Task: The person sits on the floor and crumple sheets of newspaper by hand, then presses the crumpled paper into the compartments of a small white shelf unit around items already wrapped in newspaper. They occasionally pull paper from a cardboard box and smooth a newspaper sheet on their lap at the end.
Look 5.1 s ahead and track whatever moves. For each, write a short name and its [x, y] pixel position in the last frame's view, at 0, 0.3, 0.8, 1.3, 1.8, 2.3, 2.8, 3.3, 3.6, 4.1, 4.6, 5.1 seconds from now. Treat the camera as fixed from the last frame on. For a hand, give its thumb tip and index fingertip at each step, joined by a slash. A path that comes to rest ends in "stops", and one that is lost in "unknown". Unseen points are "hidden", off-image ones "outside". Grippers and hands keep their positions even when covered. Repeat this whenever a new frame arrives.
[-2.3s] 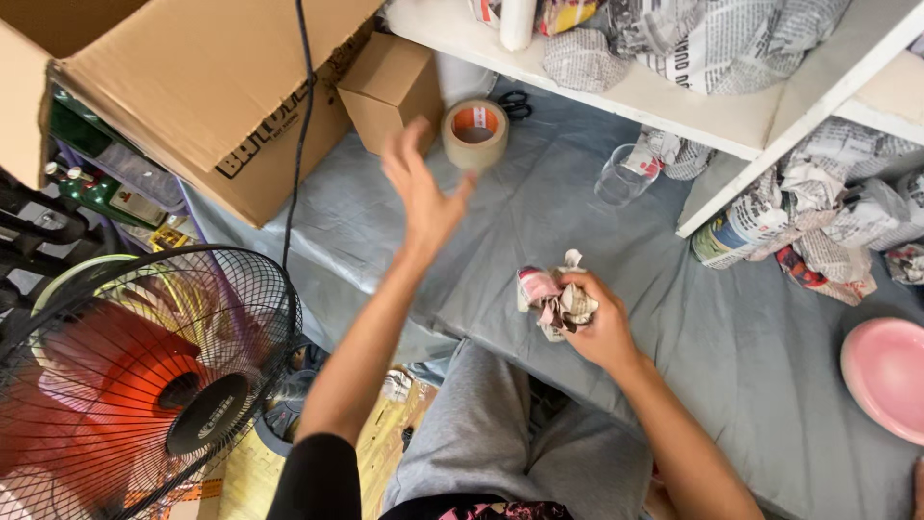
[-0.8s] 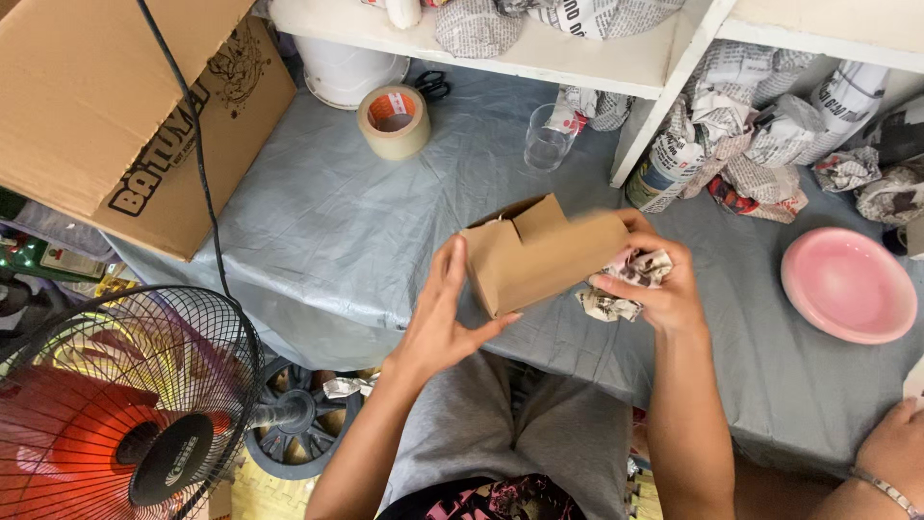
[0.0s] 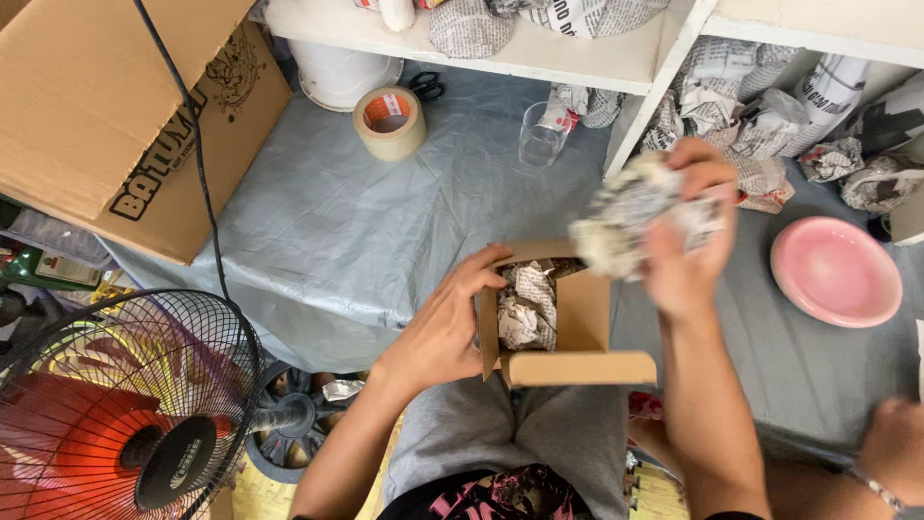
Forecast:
small brown cardboard box: [552, 311] [540, 286] [587, 299] [549, 316] [542, 329] [548, 329] [557, 331] [563, 342] [563, 343] [575, 354] [571, 324] [562, 321]
crumpled newspaper wad: [642, 217] [524, 264] [595, 289] [568, 312] [549, 318] [550, 321] [561, 328] [552, 312] [550, 332] [581, 300] [577, 282] [558, 262]
left hand: [512, 351]/[500, 276] [515, 318]/[490, 241] [546, 339]/[533, 270] [520, 365]/[506, 294] [517, 369]/[494, 293] [520, 371]/[506, 304] [528, 375]/[513, 318] [545, 391]/[506, 318] [539, 388]/[504, 343] [534, 363]/[542, 321] [529, 337]/[538, 289] [536, 375]/[533, 306]
right hand: [648, 231]/[681, 207] [552, 307]/[552, 263] [607, 322]/[625, 288] [609, 343]/[591, 303] [567, 369]/[552, 307] [617, 391]/[550, 305] [627, 380]/[544, 307] [625, 355]/[597, 345] [619, 370]/[587, 337] [556, 466]/[584, 349] [615, 345]/[680, 282] [628, 387]/[591, 342]

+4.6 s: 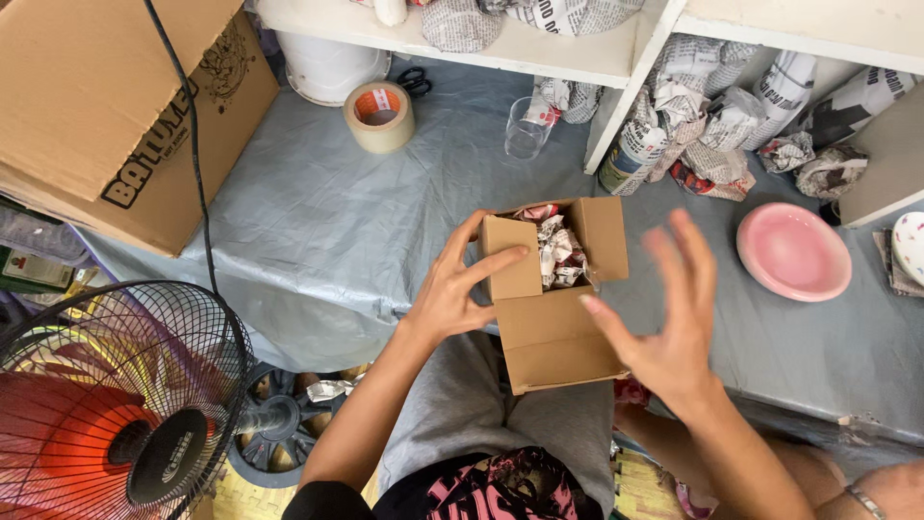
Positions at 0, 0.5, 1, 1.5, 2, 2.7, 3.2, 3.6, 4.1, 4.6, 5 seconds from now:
small brown cardboard box: [552, 282] [544, 276] [539, 290] [527, 293] [524, 295] [524, 235] [511, 242] [292, 146] [255, 99] stops
crumpled newspaper wad: [557, 246] [539, 225] hidden hidden hidden hidden hidden hidden hidden hidden hidden
clear plastic cup: [527, 129] [527, 129] [527, 129] [527, 129] [527, 129] [527, 129] [527, 129] [527, 129] [527, 129] [527, 129] [500, 126]
left hand: [513, 301]/[521, 251] [520, 333]/[516, 266] [524, 339]/[495, 301] [491, 322]/[500, 297] [488, 307]/[493, 300] [514, 214]/[504, 184] [500, 309]/[436, 202] [328, 173]/[258, 173] [345, 186]/[315, 159] [507, 178]/[470, 118] [525, 137]/[483, 97]
right hand: [592, 297]/[650, 234] [605, 339]/[570, 300] [566, 309]/[578, 289] [561, 325]/[569, 311] [559, 316]/[574, 299] [538, 204]/[544, 184] [549, 198]/[518, 197] [452, 248]/[446, 224] [435, 266]/[434, 247] [486, 223]/[491, 209] [516, 211]/[526, 185]

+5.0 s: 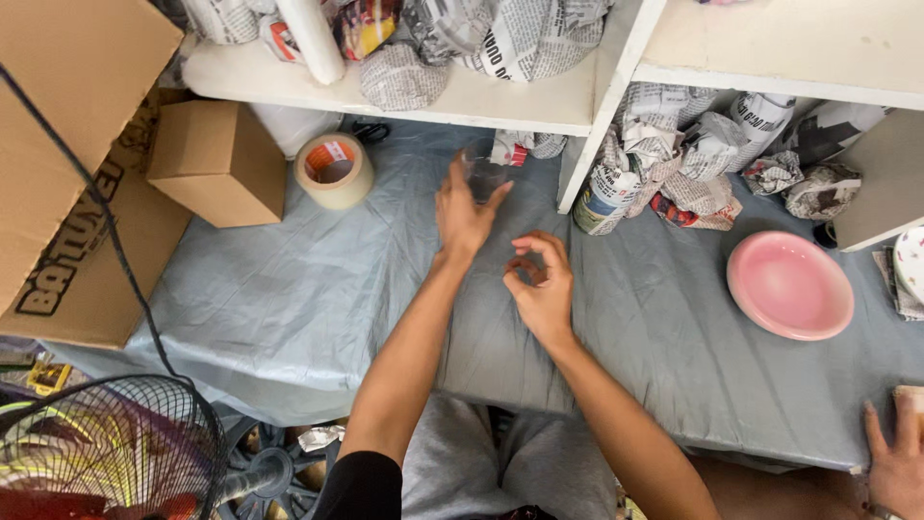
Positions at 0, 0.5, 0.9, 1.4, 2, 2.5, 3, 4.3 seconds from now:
clear plastic cup: [482, 166] [443, 155] stops
round newspaper bundle with fine print: hidden hidden hidden hidden outside hidden hidden [767, 48]
left hand: [510, 186]/[460, 147] [464, 173]/[409, 138] [463, 179]/[455, 164] [458, 191]/[450, 179] [439, 177]/[425, 167] [449, 164]/[437, 153] [455, 156]/[442, 145] [518, 233]/[548, 236]
right hand: [507, 271]/[515, 245] [477, 275]/[486, 263] [481, 273]/[485, 268] [488, 308]/[486, 297] [403, 68]/[447, 0] outside outside [699, 92]/[849, 47]

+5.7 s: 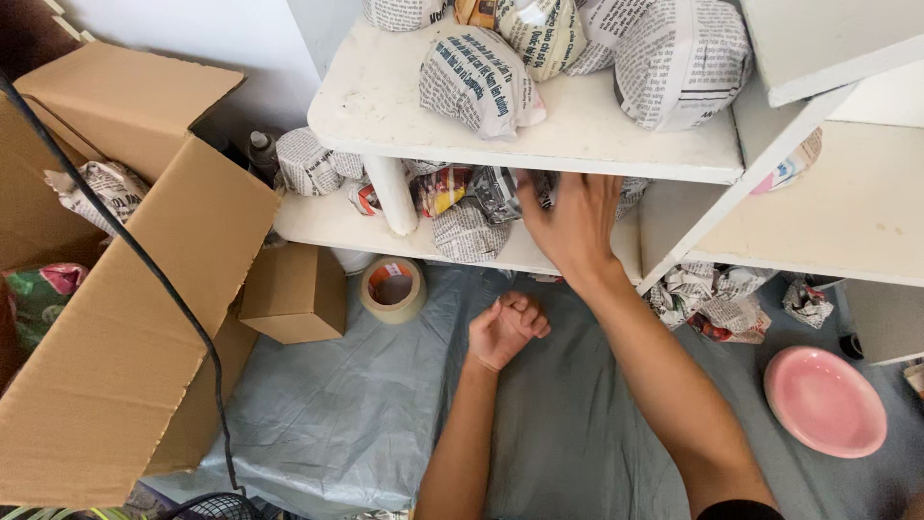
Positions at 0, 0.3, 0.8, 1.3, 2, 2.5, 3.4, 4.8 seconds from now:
oblong newspaper bundle with bold headline: hidden hidden hidden [568, 213] [574, 250] outside [899, 123] [899, 123]
dark-printed newspaper bundle: [497, 192] [497, 192] [497, 192] [516, 246] [509, 256] [519, 259] [877, 316] [861, 99]
dome-shaped newspaper bundle: [469, 231] [469, 231] [469, 231] [469, 231] [469, 231] [469, 231] [469, 231] [487, 225]
left hand: [494, 304]/[519, 307] [510, 307]/[542, 300] [517, 309]/[551, 297] [504, 310]/[549, 288] [540, 296]/[474, 242] [577, 293]/[523, 247] [900, 393]/outside [527, 245]/[466, 207]
right hand: [520, 181]/[551, 142] [497, 157]/[523, 133] [525, 176]/[551, 147] [552, 251]/[587, 222] [573, 298]/[602, 267] outside outside [737, 280]/[749, 279]

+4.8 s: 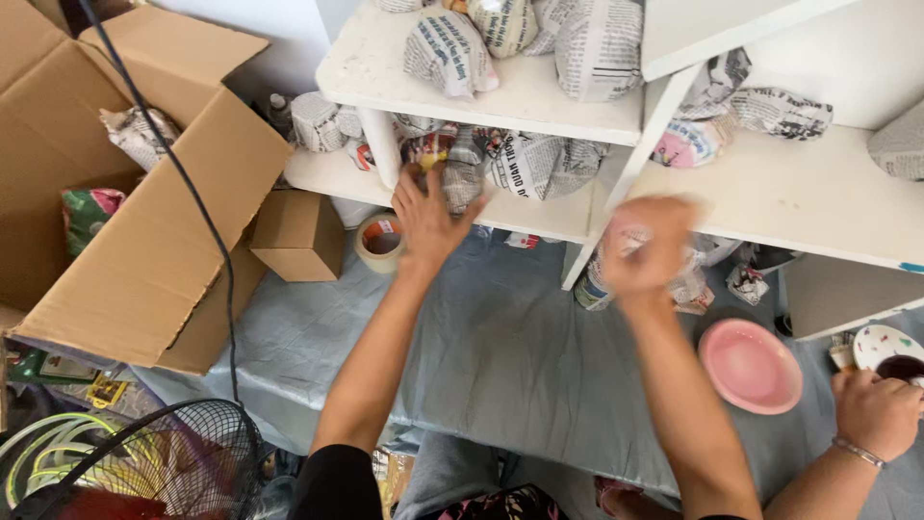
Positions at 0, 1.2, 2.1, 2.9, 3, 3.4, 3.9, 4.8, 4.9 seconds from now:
grey crinkled newspaper bundle: hidden [744, 191] [737, 64] stops
dome-shaped newspaper bundle: [458, 185] [454, 189] [462, 187] [653, 246] [754, 208] [742, 198] [687, 205] [668, 205] [668, 205]
left hand: [481, 196]/[433, 160] [487, 205]/[440, 170] [491, 200]/[447, 167] [608, 332]/[571, 254] [618, 330]/[592, 260] [611, 371]/[618, 351] [590, 350]/[594, 341] [582, 346]/[588, 333] [582, 345]/[585, 334]
right hand: [617, 217]/[620, 214] [684, 212]/[787, 205] [527, 257]/[538, 232] [691, 270]/[706, 243] [773, 242]/[794, 219] [771, 204]/[794, 190] [672, 232]/[696, 218] [566, 155]/[580, 158] [577, 138]/[575, 147]

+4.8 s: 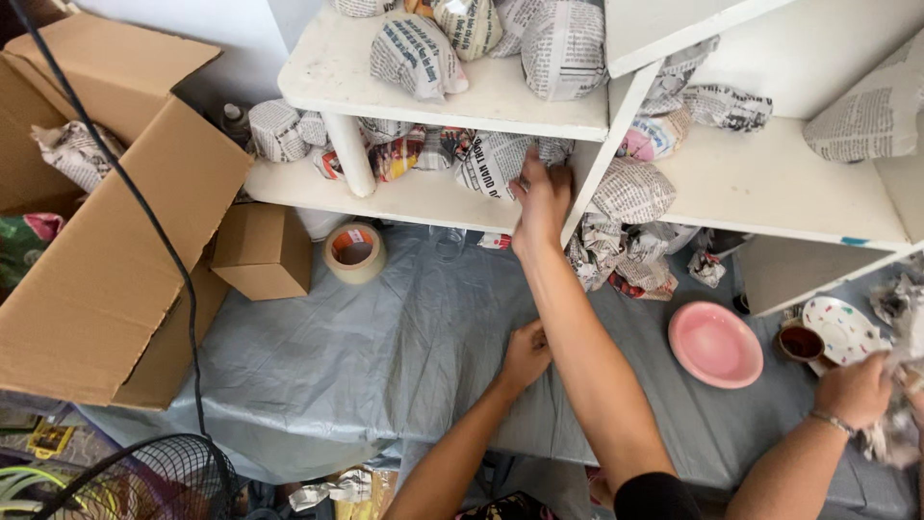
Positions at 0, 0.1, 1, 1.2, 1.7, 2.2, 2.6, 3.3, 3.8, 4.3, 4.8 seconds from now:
cylindrical newspaper bundle: [556, 152] [558, 151] [540, 229] [542, 277] [710, 226] [766, 126] [740, 137] stops
yellowish round newspaper bundle: hidden hidden hidden hidden hidden hidden hidden hidden hidden [485, 155] [596, 271]
left hand: [560, 338]/[565, 324] [560, 337]/[562, 326] [477, 287]/[489, 268] [539, 292]/[528, 255] [670, 284]/[658, 243] [618, 341]/[622, 322] [586, 357]/[587, 346] [548, 352]/[547, 339] [509, 353]/[514, 342] [506, 351]/[510, 344] [596, 301]/[569, 231]
right hand: [533, 151]/[545, 154] [542, 134]/[539, 144] [553, 281]/[551, 264] [557, 326]/[580, 287] [756, 263]/[779, 237] [823, 129]/[838, 118] [785, 128]/[807, 131] [484, 230]/[510, 190] [491, 96]/[516, 63] [497, 170]/[509, 124] [584, 315]/[623, 252]

